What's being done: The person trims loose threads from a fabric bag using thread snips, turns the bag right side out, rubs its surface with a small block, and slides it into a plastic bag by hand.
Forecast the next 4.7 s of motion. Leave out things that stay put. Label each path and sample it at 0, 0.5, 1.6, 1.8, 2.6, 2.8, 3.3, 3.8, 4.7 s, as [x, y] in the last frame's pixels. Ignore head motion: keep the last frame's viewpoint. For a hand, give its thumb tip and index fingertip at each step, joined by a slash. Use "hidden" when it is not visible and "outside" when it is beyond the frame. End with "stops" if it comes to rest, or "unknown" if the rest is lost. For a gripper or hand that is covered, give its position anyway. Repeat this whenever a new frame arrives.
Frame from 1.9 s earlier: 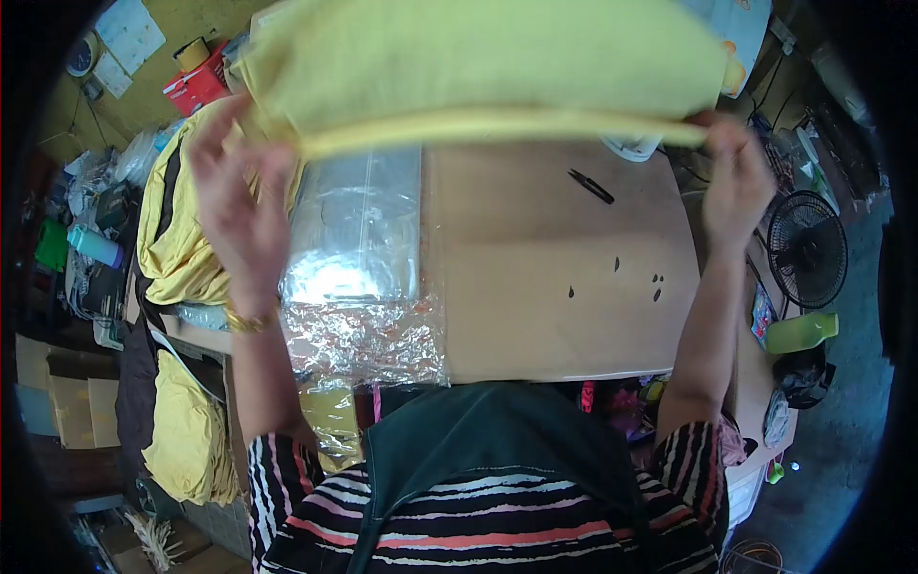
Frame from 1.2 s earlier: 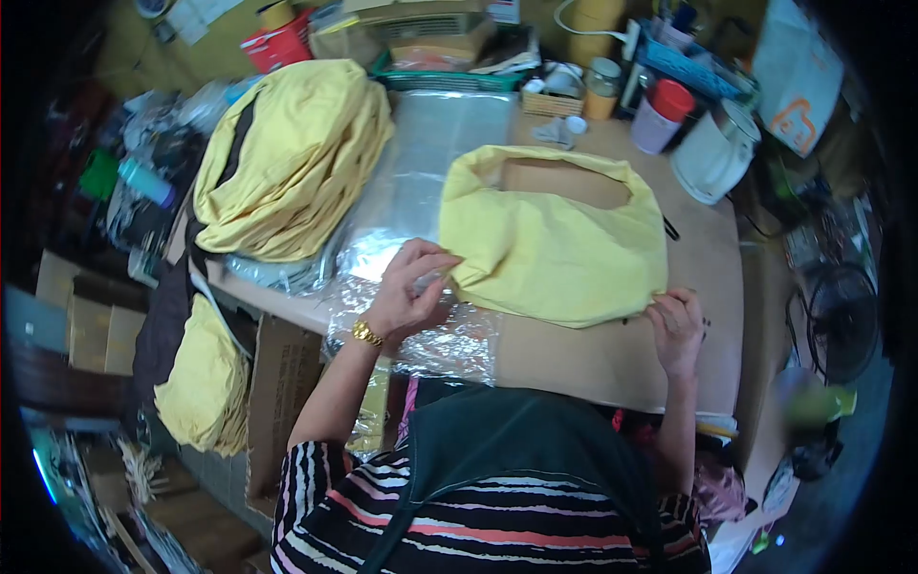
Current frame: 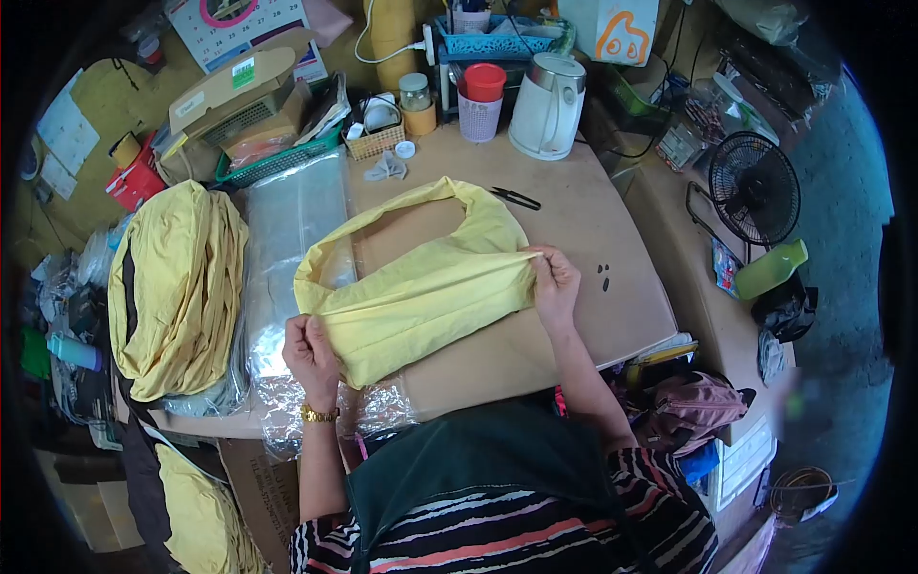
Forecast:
yellow fabric shoulder bag: [423, 301] [423, 297] [440, 298] [417, 306] [430, 304] [445, 294] [425, 309] [434, 307] [442, 318]
left hand: [319, 318]/[322, 324] [336, 304]/[319, 289] [488, 210]/[465, 223] [492, 308]/[470, 290] [371, 394]/[370, 407] [372, 371]/[379, 375] [333, 354]/[306, 345] [341, 356]/[299, 338] [380, 347]/[347, 283]
right hand: [536, 252]/[526, 258] [541, 246]/[536, 250] [534, 295]/[540, 301] [528, 278]/[533, 274] [443, 279]/[451, 250] [342, 332]/[362, 309] [456, 313]/[459, 262] [561, 325]/[567, 306] [534, 309]/[532, 276]

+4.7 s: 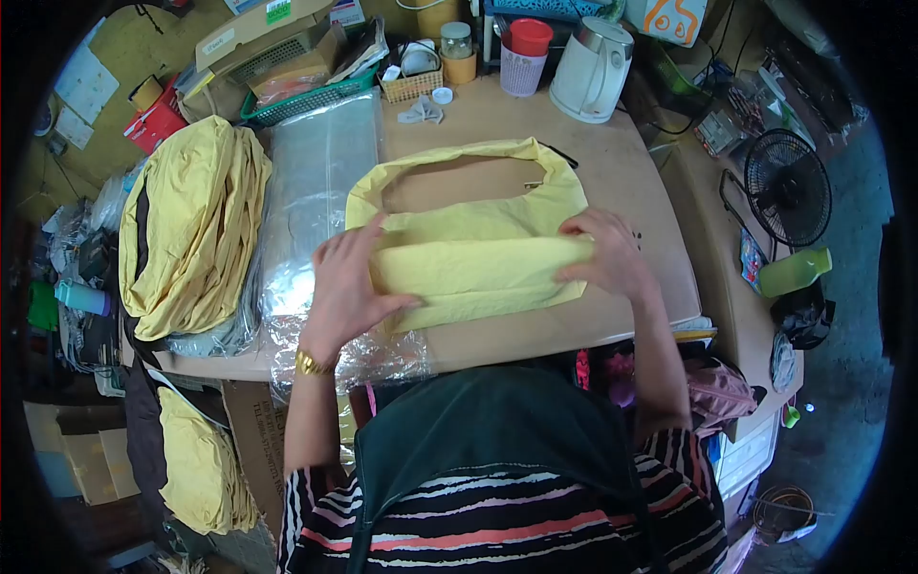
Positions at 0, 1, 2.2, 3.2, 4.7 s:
yellow fabric shoulder bag: [473, 261] [468, 220] [479, 242] [492, 233] [489, 256]
left hand: [405, 286]/[378, 214] [376, 281]/[375, 280] [379, 199]/[365, 203] [445, 226]/[425, 192] [383, 240]/[375, 242]
right hand: [569, 263]/[571, 229] [579, 259]/[585, 258] [550, 169]/[552, 166] [454, 233]/[454, 195] [566, 203]/[560, 194]

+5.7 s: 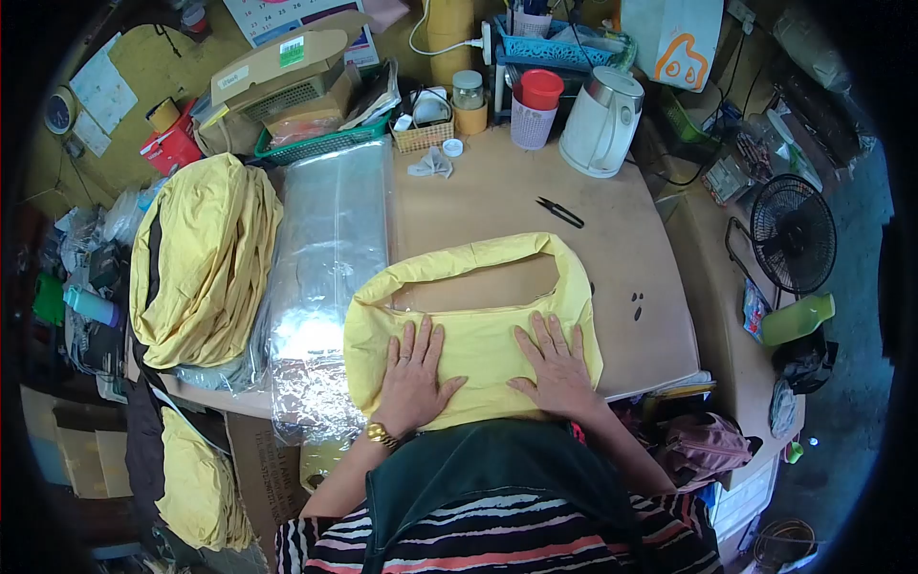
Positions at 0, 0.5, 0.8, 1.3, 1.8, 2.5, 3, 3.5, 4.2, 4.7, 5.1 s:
yellow fabric shoulder bag: [476, 356] [468, 339] [452, 332] [387, 271] [389, 280] [401, 271] [391, 273] [400, 266] [413, 265] [413, 260] [426, 266]
left hand: [464, 373]/[437, 322] [368, 255]/[397, 248] [347, 212]/[386, 204] [484, 287]/[472, 270] [478, 287]/[461, 295] [457, 355]/[434, 344] [451, 310]/[439, 320] [454, 353]/[432, 329] [463, 299]/[451, 308] [442, 319]/[437, 320] [456, 308]/[445, 316]
right hand: [511, 379]/[520, 325] [563, 221]/[540, 213] [569, 264]/[532, 253] [521, 302]/[506, 318] [508, 292]/[504, 298] [518, 254]/[508, 255] [457, 333]/[451, 332] [472, 318]/[465, 306] [479, 314]/[475, 300] [487, 311]/[480, 307] [470, 352]/[461, 338]

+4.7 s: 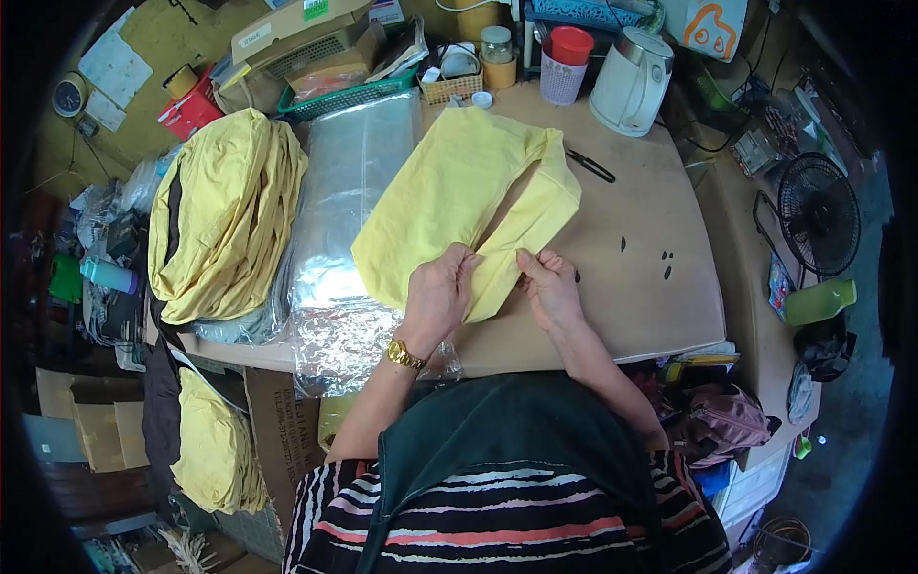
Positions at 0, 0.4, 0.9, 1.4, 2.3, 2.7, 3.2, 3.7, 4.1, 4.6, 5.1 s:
yellow fabric shoulder bag: [445, 201] [458, 207] [542, 249] [540, 276] [489, 303] [491, 313] [503, 290] [498, 273] [505, 277] [501, 276] [498, 268]
left hand: [474, 260]/[468, 261] [488, 248]/[477, 257] [535, 288]/[533, 259] [449, 269]/[428, 200] [418, 368]/[421, 354] [420, 206]/[453, 216] [487, 290]/[481, 249] [433, 367]/[450, 315] [427, 342]/[431, 334] [438, 311]/[432, 265] [494, 286]/[468, 244]
right hand: [520, 255]/[512, 251] [501, 297]/[491, 283] [618, 222]/[624, 198] [579, 314]/[576, 254] [533, 331]/[524, 276] [571, 183]/[532, 197] [539, 205]/[537, 196] [613, 314]/[612, 287] [626, 312]/[629, 309] [590, 301]/[598, 264] [443, 257]/[442, 227]

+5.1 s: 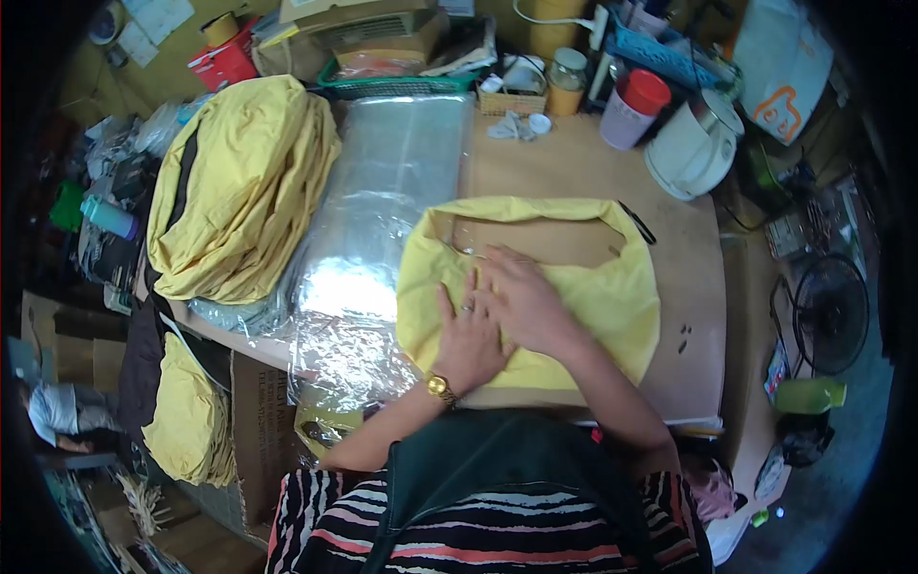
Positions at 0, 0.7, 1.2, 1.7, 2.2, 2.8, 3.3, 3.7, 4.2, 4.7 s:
small grey cloth wad: [512, 128] [512, 128] [512, 128] [512, 128] [512, 128] [552, 273] [522, 279] [528, 283] stops
left hand: [518, 333]/[501, 284] [526, 340]/[512, 283] [498, 337]/[467, 282] [499, 332]/[474, 281] [546, 355]/[535, 295] [539, 366]/[537, 307] stops
right hand: [476, 299]/[479, 263] [581, 331]/[597, 288] [585, 336]/[608, 295] [585, 333]/[607, 292] [543, 163]/[543, 152] [566, 280]/[568, 273] [541, 293]/[531, 285] [543, 299]/[536, 291] [550, 297]/[546, 289] [541, 296]/[533, 285]

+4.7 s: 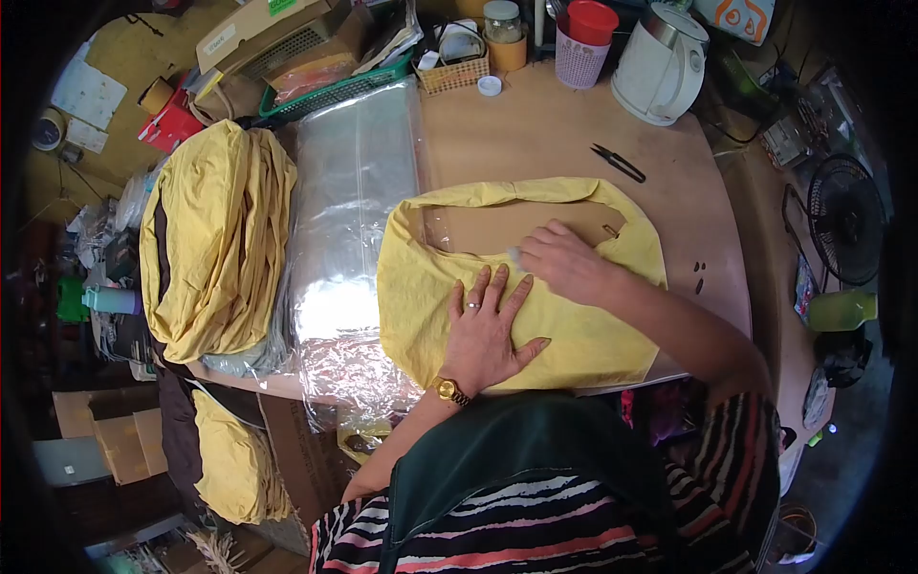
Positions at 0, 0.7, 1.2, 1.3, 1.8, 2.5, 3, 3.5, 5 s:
yellow fabric shoulder bag: [524, 314] [525, 319] [526, 326] [529, 325] [532, 344] [527, 334] [527, 338] [517, 289] [472, 348]
small grey cloth wad: [516, 257] [526, 256] [532, 253] [544, 248] [521, 281] [497, 174] [443, 139] stops
black thread snips: [620, 162] [620, 162] [620, 162] [620, 162] [620, 162] [620, 162] [594, 154] [440, 112] [388, 160]
right hand: [529, 269]/[518, 259] [539, 267]/[532, 259] [546, 268]/[542, 263] [557, 259]/[553, 253] [544, 284]/[539, 289] [531, 164]/[523, 114] [606, 166]/[607, 149] [469, 130]/[469, 105] [342, 433]/[332, 440]

